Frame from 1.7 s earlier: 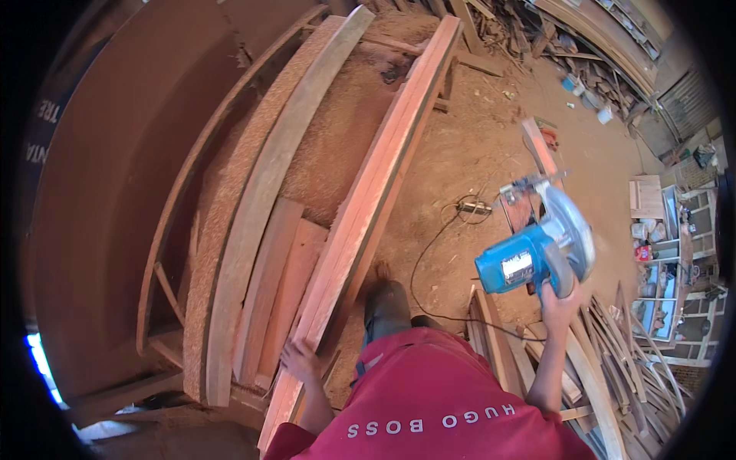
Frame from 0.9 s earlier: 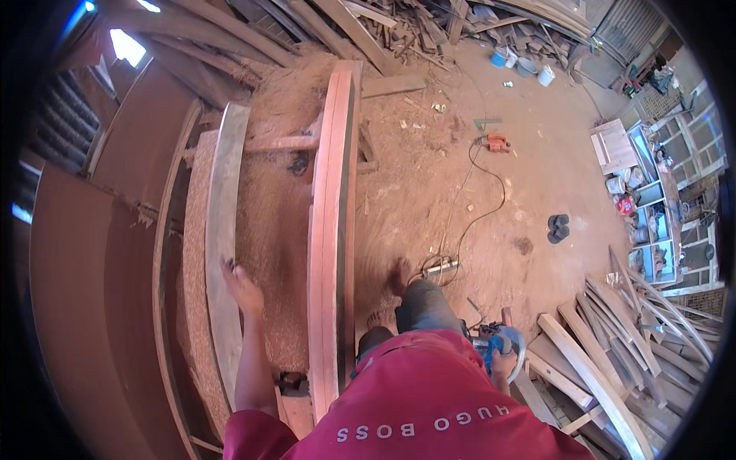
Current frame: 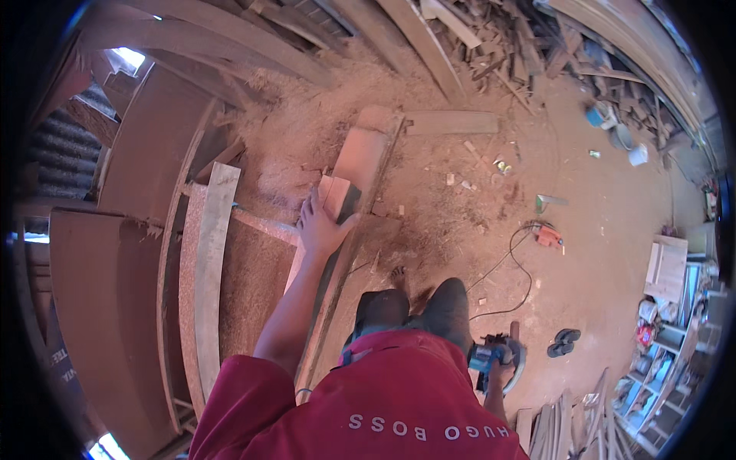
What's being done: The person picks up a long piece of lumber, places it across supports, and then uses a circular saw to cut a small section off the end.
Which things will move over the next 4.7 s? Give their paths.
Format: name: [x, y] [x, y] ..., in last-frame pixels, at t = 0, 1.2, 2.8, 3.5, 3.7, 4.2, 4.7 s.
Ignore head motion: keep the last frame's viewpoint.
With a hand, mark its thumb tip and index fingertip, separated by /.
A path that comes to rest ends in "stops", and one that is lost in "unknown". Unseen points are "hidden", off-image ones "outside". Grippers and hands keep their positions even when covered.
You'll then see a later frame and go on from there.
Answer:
blue circular saw: [496, 361] [487, 185] hidden hidden hidden hidden hidden
long reddish lumber beam: [296, 301] [296, 301] [296, 301] [281, 419] [277, 417] [273, 426] [274, 420]
left hand: [356, 217]/[312, 192] [319, 275]/[270, 263] [367, 381]/[367, 377] [371, 435]/[377, 433] [363, 446]/[375, 444] [375, 450]/[386, 446] [387, 443]/[395, 440]
right hand: [495, 355]/[506, 355] [468, 198]/[467, 187] [315, 256]/[309, 247] [285, 408]/[256, 401] [284, 418]/[255, 411] [283, 426]/[254, 417] [283, 417]/[260, 409]

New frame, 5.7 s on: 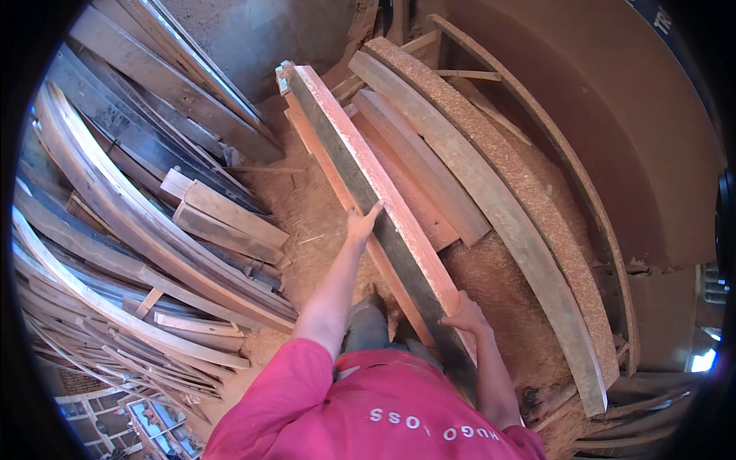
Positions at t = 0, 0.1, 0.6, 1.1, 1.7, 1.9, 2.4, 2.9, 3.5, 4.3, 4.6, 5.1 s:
long reddish lumber beam: [397, 230] [394, 233] [416, 272] [373, 318] [287, 275] [280, 251] [255, 196] [219, 223] [283, 434] outside outside [458, 445]
left hand: [378, 203]/[353, 205] [375, 194]/[350, 201] [366, 190]/[373, 202] [279, 154]/[298, 157] [175, 105]/[195, 89] [158, 89]/[178, 70] [111, 48]/[144, 19] [50, 108]/[87, 36] [254, 252]/[290, 226] [396, 386]/[424, 370] [398, 393]/[426, 381] [358, 356]/[384, 340]
right hand: [439, 324]/[458, 296] [437, 326]/[457, 299] [434, 325]/[454, 301] [362, 335]/[394, 308] [266, 281]/[287, 248] [252, 247]/[274, 212] [269, 236]/[300, 202] [319, 364]/[393, 333] unknown

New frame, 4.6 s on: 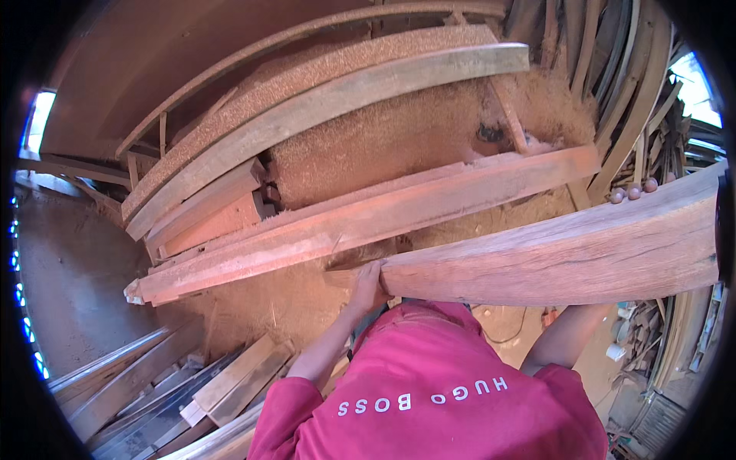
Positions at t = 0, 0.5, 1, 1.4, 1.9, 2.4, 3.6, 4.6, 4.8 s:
blue circular saw: [554, 237] [554, 237] [554, 237] [554, 237] [554, 237] [554, 237] [554, 237] [546, 244] [561, 250]
long reddish lumber beam: [506, 267] [470, 255] [421, 242] [366, 233] [366, 229] [376, 220] [488, 186] [435, 181] [451, 209]
left hand: [392, 294]/[383, 262] [325, 324]/[313, 295] [282, 299]/[272, 268] [286, 263]/[282, 234] [268, 269]/[265, 242] [222, 280]/[218, 250] [564, 157]/[562, 148] [542, 145]/[526, 132] [551, 155]/[532, 146]
right hand: [677, 227]/[669, 179] [563, 210]/[555, 198] [519, 209]/[503, 193] [490, 209]/[507, 191] [424, 208]/[418, 195] [351, 244]/[347, 219] [567, 266]/[567, 264] [527, 251]/[528, 248] [552, 253]/[554, 250]

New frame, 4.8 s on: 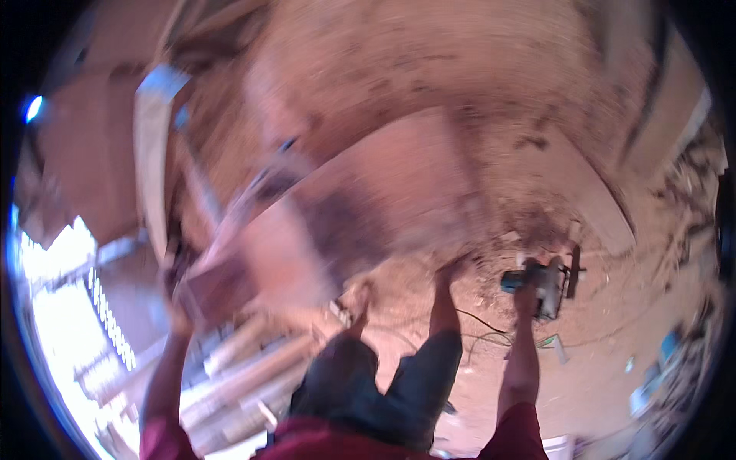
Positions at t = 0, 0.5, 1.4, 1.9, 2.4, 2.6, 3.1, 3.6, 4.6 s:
blue circular saw: [541, 284] [558, 395] [246, 360] [239, 348] [248, 343] [250, 344] [252, 342] [251, 340] [239, 340]
long reddish lumber beam: [236, 276] [219, 288] [230, 278] stops
left hand: [178, 282]/[177, 260] [195, 290]/[190, 262] [225, 315]/[262, 306] [218, 310]/[239, 307] [220, 310]/[245, 306] [222, 310]/[245, 309] [225, 310]/[246, 307] [228, 309]/[250, 308] [225, 311]/[238, 316]
right hand: [519, 285]/[532, 276] [546, 438]/[559, 417] outside/[202, 426] [237, 450]/[213, 397] [246, 445]/[228, 398] [246, 446]/[227, 400] [245, 444]/[226, 401] [237, 438]/[221, 399] [218, 420]/[212, 389]

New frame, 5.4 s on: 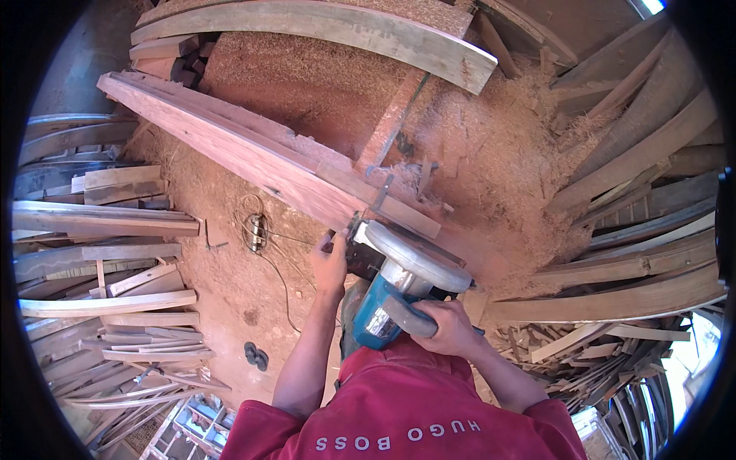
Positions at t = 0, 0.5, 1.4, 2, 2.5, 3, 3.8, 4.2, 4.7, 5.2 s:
blue circular saw: [401, 278] [388, 272] [366, 261] [353, 253] [340, 246] [331, 240] [315, 231] [307, 226] [298, 221] [288, 213]
left hand: [343, 231]/[347, 235] [330, 224]/[335, 231] [311, 215]/[316, 221] [301, 208]/[307, 215] [291, 203]/[296, 206] [285, 197]/[289, 203] [272, 191]/[276, 194] [264, 186]/[269, 189] [259, 184]/[262, 188] [251, 176]/[257, 179]
right hand: [414, 333]/[411, 310] [399, 327]/[398, 304] [376, 317]/[374, 292] [362, 308]/[360, 285] [349, 302]/[347, 278] [337, 295]/[334, 270] [317, 284]/[316, 259] [309, 278]/[307, 256] [297, 272]/[296, 249] [287, 266]/[286, 241]

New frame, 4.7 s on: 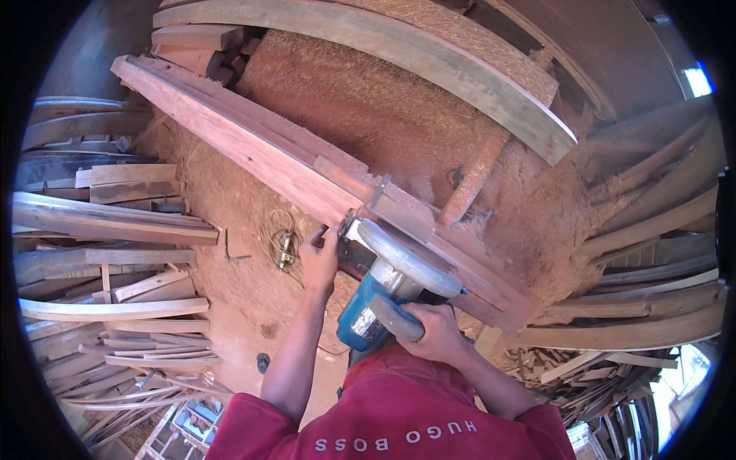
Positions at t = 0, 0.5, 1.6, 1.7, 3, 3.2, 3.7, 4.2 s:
blue circular saw: [389, 277] [380, 270] [355, 260] [352, 258] [325, 240] [321, 237] [310, 231] [300, 223]
left hand: [335, 228]/[330, 227] [328, 220]/[325, 217] [306, 211]/[303, 211] [304, 211]/[301, 211] [281, 194]/[282, 195] [277, 193]/[280, 194] [268, 186]/[271, 187] [261, 181]/[265, 182]
right hand: [399, 334]/[398, 313] [389, 329]/[389, 305] [361, 321]/[363, 295] [357, 319]/[359, 293] [323, 297]/[326, 274] [317, 292]/[320, 270] [306, 286]/[308, 262] [296, 277]/[297, 254]

